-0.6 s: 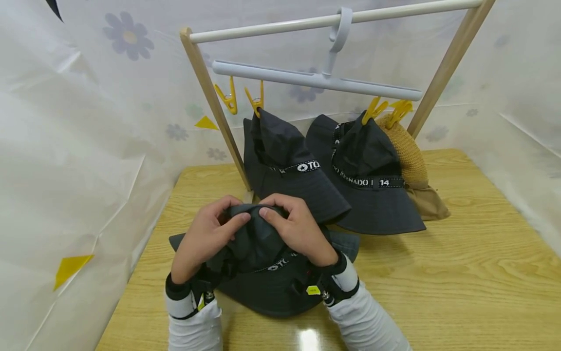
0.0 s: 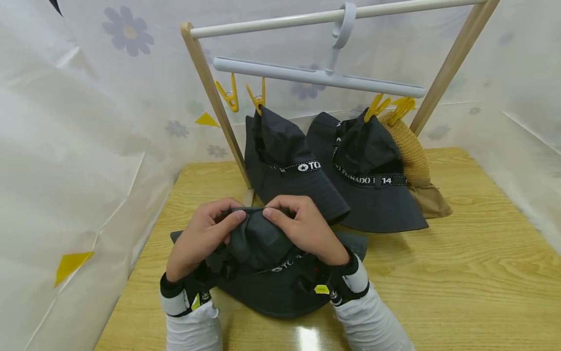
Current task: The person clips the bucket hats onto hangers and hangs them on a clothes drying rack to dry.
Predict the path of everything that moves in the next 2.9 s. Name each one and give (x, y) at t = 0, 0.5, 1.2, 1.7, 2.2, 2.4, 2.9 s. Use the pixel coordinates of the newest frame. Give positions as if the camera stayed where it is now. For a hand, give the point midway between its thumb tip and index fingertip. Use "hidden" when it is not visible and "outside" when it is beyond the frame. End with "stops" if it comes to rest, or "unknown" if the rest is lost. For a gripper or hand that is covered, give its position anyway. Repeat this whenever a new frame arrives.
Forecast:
dark bucket hat with lettered band: (267, 263) (261, 263) (245, 263) (239, 264) (230, 267) (228, 269) hidden
left hand: (249, 215) (246, 211) (220, 213) (197, 220) (185, 223) (181, 225) unknown
right hand: (265, 215) (263, 214) (266, 217) (254, 182) (220, 136) (215, 125) unknown

